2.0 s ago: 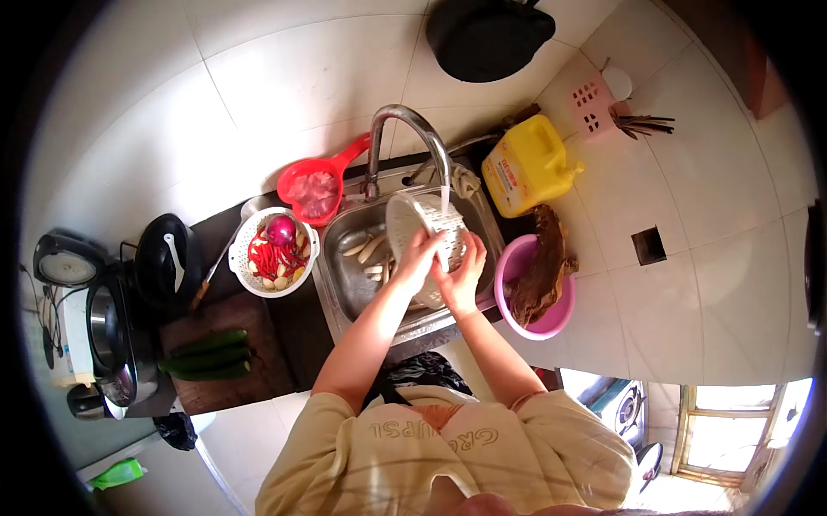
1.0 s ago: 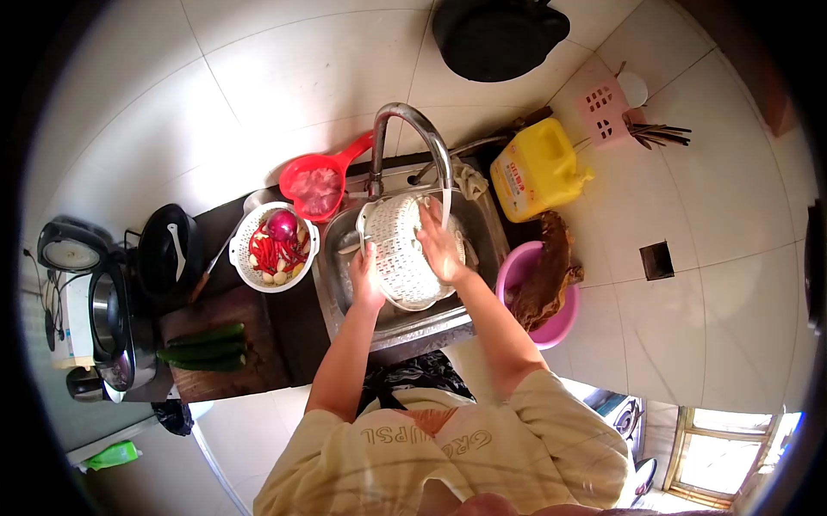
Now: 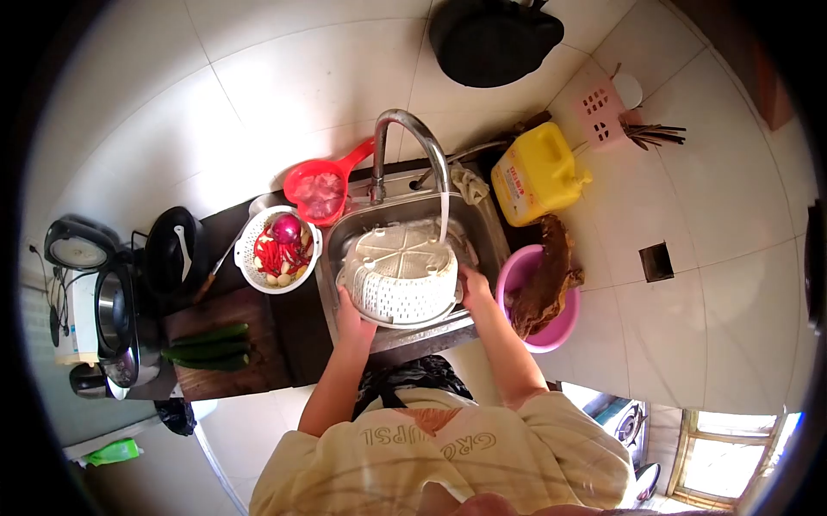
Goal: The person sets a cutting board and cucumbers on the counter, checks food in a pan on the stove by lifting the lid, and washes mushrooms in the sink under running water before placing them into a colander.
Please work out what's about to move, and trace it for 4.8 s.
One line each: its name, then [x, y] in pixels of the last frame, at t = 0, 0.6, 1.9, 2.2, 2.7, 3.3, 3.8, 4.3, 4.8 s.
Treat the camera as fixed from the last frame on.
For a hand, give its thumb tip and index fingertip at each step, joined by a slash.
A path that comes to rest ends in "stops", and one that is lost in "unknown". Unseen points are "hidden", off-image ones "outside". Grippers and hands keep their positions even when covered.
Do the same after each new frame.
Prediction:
large cream plastic colander: [399, 276] [412, 300] [334, 324] [318, 337] stops
long pale mushroom: hidden hidden hidden hidden [409, 270] [432, 268] [445, 264] [446, 255] [454, 257]
left hand: [341, 286]/[357, 273] [306, 321]/[315, 319] [288, 351]/[266, 333] [286, 346]/[264, 331] [423, 320]/[422, 313] [417, 242]/[424, 243] [437, 232]/[437, 226] [435, 223]/[444, 221] [433, 227]/[442, 227]
right hand: [461, 265]/[451, 264] [460, 281]/[452, 280] [365, 384]/[349, 375] [396, 287]/[404, 266] [412, 276]/[423, 261] [431, 268]/[426, 267] [447, 253]/[441, 250] [445, 249]/[442, 247] [442, 231]/[435, 240]

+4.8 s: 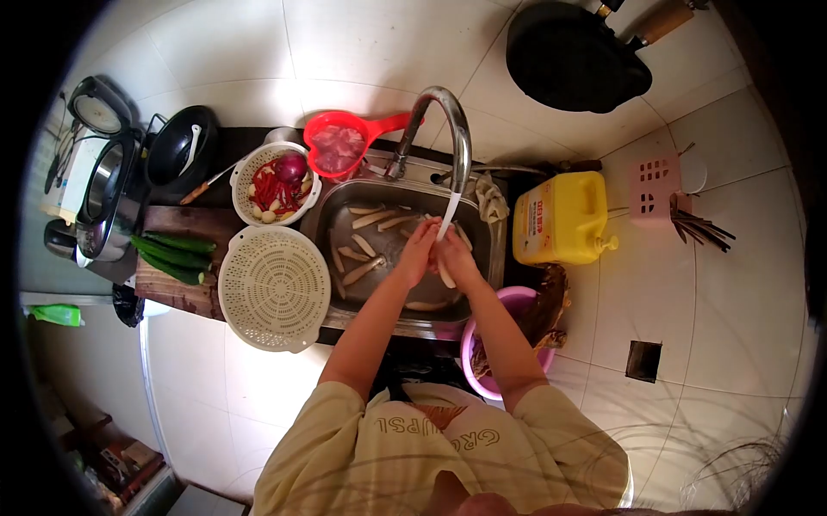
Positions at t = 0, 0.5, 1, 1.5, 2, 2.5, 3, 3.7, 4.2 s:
long pale mushroom: [442, 266] [433, 254] [436, 255] [436, 228] [440, 228] [435, 243] [432, 242] [408, 264] [318, 263]
left hand: [433, 226]/[443, 231] [424, 220]/[434, 220] [430, 220]/[439, 223] [429, 237]/[435, 243] [445, 251]/[443, 263] [425, 243]/[432, 254] [415, 240]/[429, 266] [393, 302]/[389, 291] [326, 311]/[322, 306]
right hand: [441, 235]/[430, 241] [432, 238]/[426, 242] [437, 241]/[431, 254] [445, 235]/[441, 242] [443, 225]/[430, 225] [432, 230]/[426, 234] [439, 237]/[427, 242] [399, 262]/[404, 262] [318, 241]/[315, 242]

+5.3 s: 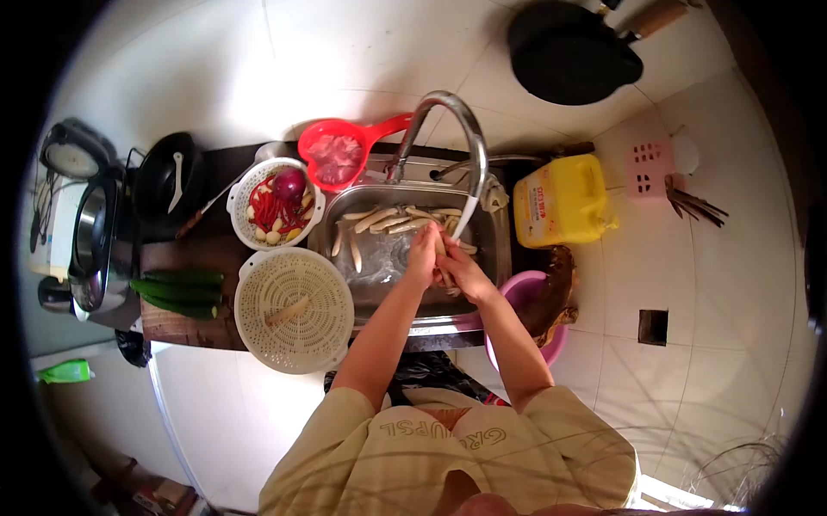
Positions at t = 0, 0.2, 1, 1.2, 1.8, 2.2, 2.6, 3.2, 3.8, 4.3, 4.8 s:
pale thick-stemmed mushrooms: [439, 255] [454, 235] [435, 222] [444, 243] [452, 253] [441, 265] [451, 248] [449, 256] [459, 263] [456, 253] [432, 227]
left hand: [429, 223]/[441, 226] [447, 218]/[460, 219] [444, 219]/[445, 221] [430, 235]/[430, 233] [451, 234]/[460, 253] [437, 228]/[444, 264] [456, 245]/[452, 244] [446, 225]/[454, 227] [441, 223]/[458, 226] [445, 225]/[460, 233] [450, 236]/[450, 233]
right hand: [441, 248]/[434, 243] [456, 226]/[448, 236] [456, 229]/[454, 238] [467, 226]/[466, 223] [460, 228]/[451, 232] [459, 231]/[450, 239] [461, 230]/[450, 228] [454, 245]/[451, 242] [467, 258]/[456, 259] [466, 239]/[454, 242] [456, 241]/[447, 247]

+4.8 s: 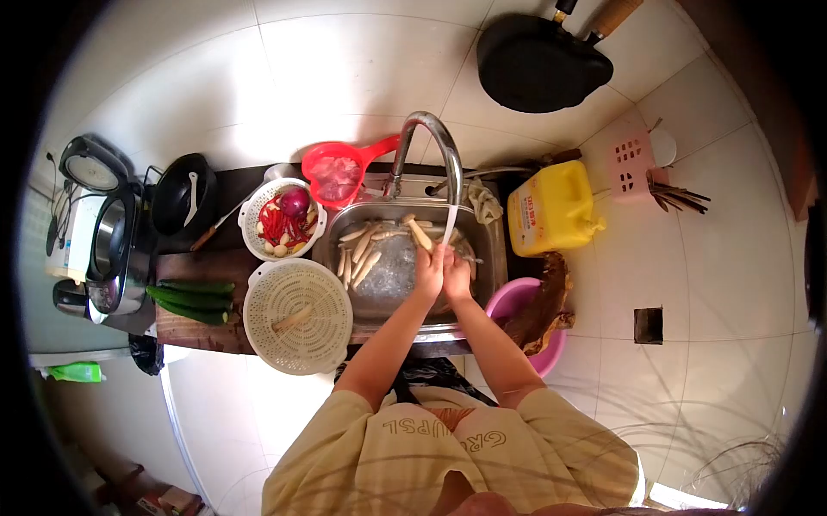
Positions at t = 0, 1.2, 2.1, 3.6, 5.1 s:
pale thick-stemmed mushrooms: [421, 236] [316, 314] stops
slender pale mushroom: hidden hidden [436, 255] [445, 274] [442, 265]
left hand: [439, 244]/[440, 242] [393, 292]/[388, 281] [425, 233]/[436, 237] [450, 242]/[441, 228] [444, 247]/[451, 247]
right hand: [446, 250]/[439, 257] [396, 289]/[392, 287] [441, 252]/[433, 261] [451, 260]/[443, 263] [448, 250]/[437, 260]

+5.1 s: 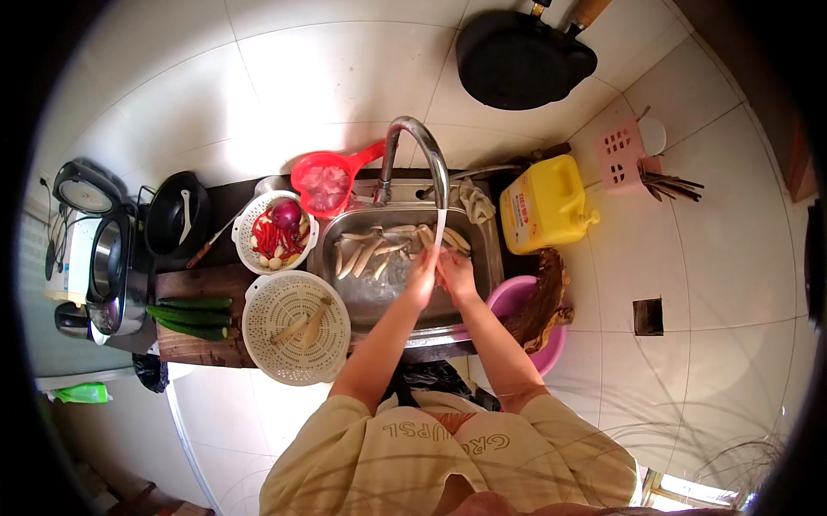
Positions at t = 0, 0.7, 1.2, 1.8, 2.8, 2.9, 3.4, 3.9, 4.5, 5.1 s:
slender pale mushroom: [435, 268] [301, 306] [306, 311] stops
pair of pale mushrooms: hidden [382, 269] [395, 275] [433, 263] [428, 261] [430, 263] [432, 269] [427, 270] [429, 266] [426, 275]
left hand: [437, 250]/[443, 250] [313, 301]/[305, 306] [376, 292]/[371, 295] [427, 248]/[442, 268] [425, 249]/[439, 258] [430, 255]/[438, 257] [430, 256]/[438, 272] [428, 258]/[437, 262] [432, 251]/[443, 262] [431, 243]/[439, 253]
right hand: [440, 253]/[430, 264] [376, 276]/[381, 265] [394, 278]/[400, 258] [436, 249]/[435, 249] [436, 248]/[425, 243] [437, 244]/[427, 240] [432, 249]/[428, 245] [437, 251]/[429, 253] [439, 255]/[437, 238] [444, 242]/[440, 232]

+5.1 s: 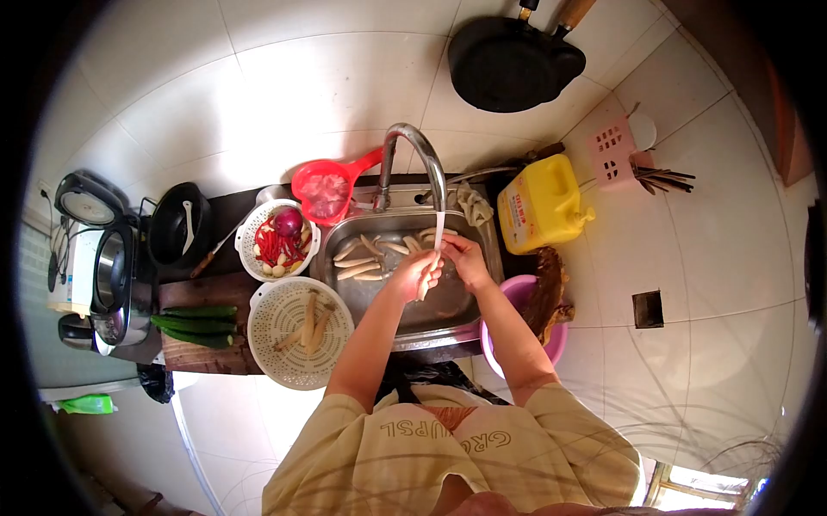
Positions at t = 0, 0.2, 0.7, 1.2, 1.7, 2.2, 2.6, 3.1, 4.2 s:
pair of pale mushrooms: [426, 277] [424, 278] [434, 257] [435, 262] [384, 277] [303, 318] [316, 328] [333, 340] [333, 340]
small pale mushroom: hidden hidden hidden hidden hidden hidden [358, 283] [427, 284] [424, 264]
left hand: [431, 246]/[439, 255] [435, 252]/[439, 260] [437, 257]/[437, 268] [431, 257]/[439, 263] [386, 283]/[391, 281] [306, 340]/[303, 326] [309, 320]/[307, 308] [420, 244]/[428, 252] [428, 247]/[431, 261]
right hand: [443, 244]/[439, 235] [437, 249]/[431, 243] [451, 235]/[447, 231] [452, 236]/[449, 236] [403, 270]/[395, 262] [373, 275]/[370, 270] [363, 288]/[364, 280] [425, 265]/[420, 272] [437, 231]/[423, 237]

